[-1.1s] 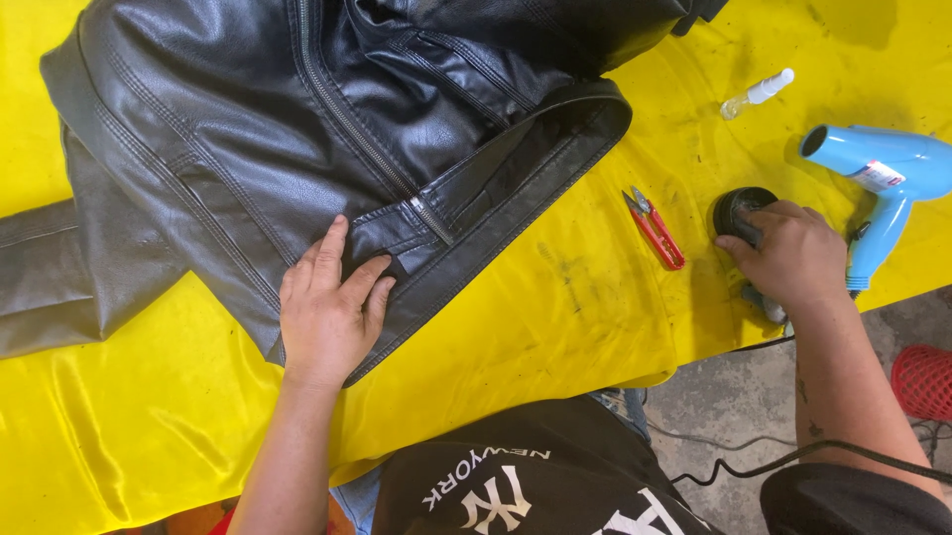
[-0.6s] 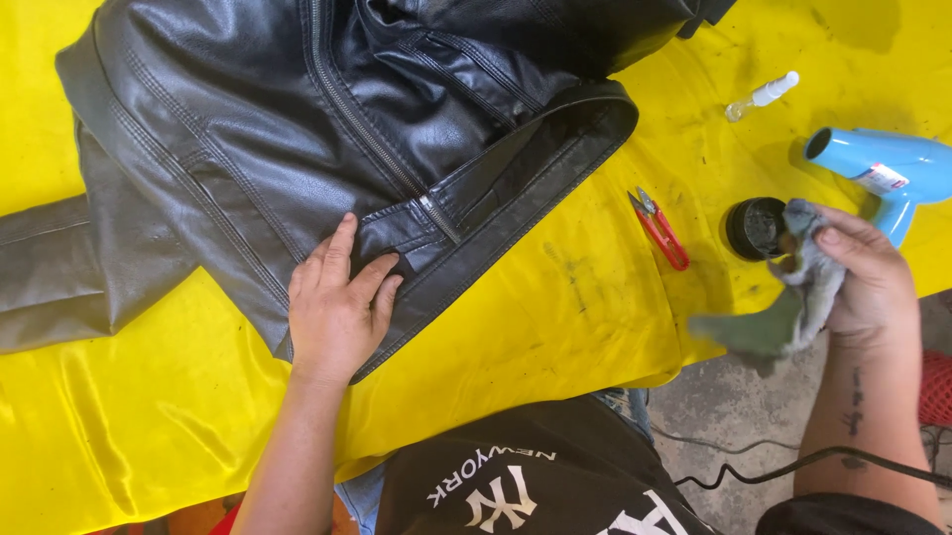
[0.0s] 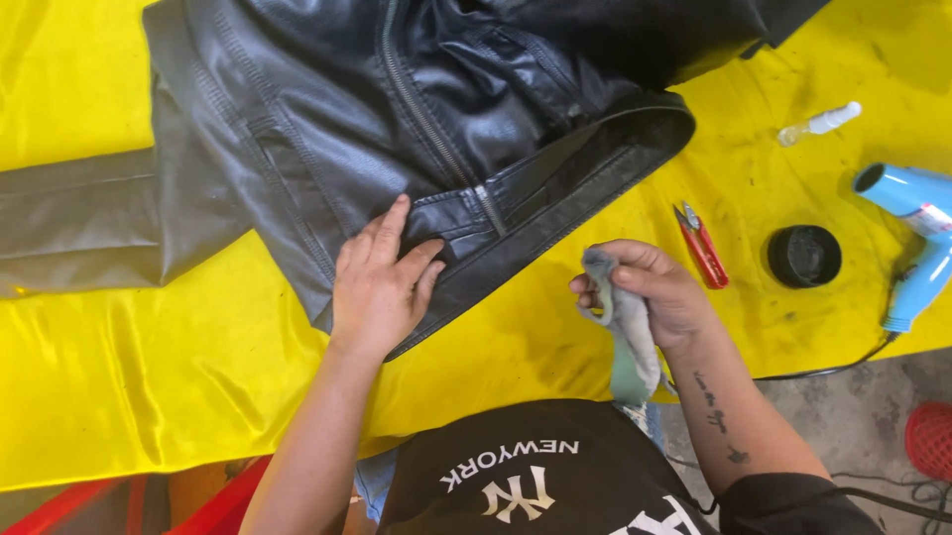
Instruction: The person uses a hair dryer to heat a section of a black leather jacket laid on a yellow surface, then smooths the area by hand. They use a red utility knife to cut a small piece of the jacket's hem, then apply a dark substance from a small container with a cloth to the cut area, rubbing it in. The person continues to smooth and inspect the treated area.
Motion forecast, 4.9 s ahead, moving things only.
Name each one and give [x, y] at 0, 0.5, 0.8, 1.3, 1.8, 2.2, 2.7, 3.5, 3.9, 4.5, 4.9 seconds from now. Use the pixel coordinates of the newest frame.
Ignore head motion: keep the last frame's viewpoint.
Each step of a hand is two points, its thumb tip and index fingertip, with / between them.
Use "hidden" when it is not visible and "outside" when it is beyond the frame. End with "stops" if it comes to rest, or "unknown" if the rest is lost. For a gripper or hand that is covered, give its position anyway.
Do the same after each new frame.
grey-green cloth rag: [626, 327] [528, 291] [498, 270] [536, 309] [573, 349] [570, 346] [583, 334] [557, 347] [577, 339] [564, 358] [560, 351]
left hand: [438, 263]/[437, 249] [432, 265]/[432, 251] [430, 265]/[430, 252] [445, 299]/[439, 269] [425, 351]/[421, 320] [250, 505]/[239, 487] outside outside outside outside outside
right hand: [614, 280]/[595, 256] [504, 286]/[493, 269] [510, 278]/[494, 273] [507, 288]/[489, 277] [504, 278]/[488, 269] [506, 278]/[491, 266] [526, 265]/[507, 253] [496, 281]/[476, 269] [514, 267]/[497, 255] [498, 289]/[479, 276] [492, 287]/[475, 275]

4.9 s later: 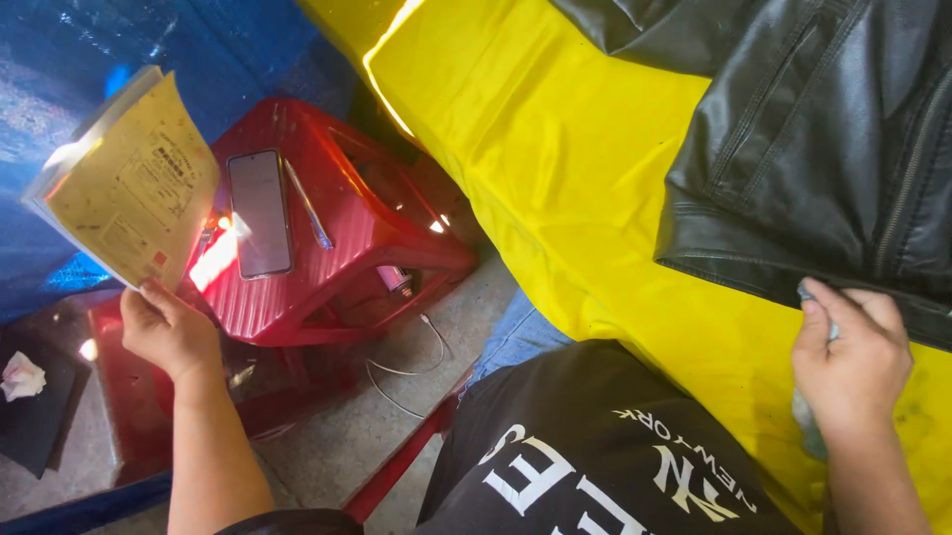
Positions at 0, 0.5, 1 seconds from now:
notebook with picture cover: [131, 178] [129, 185] [95, 128]
left hand: [142, 282]/[157, 278] [141, 284]/[156, 281] [100, 262]/[128, 262]

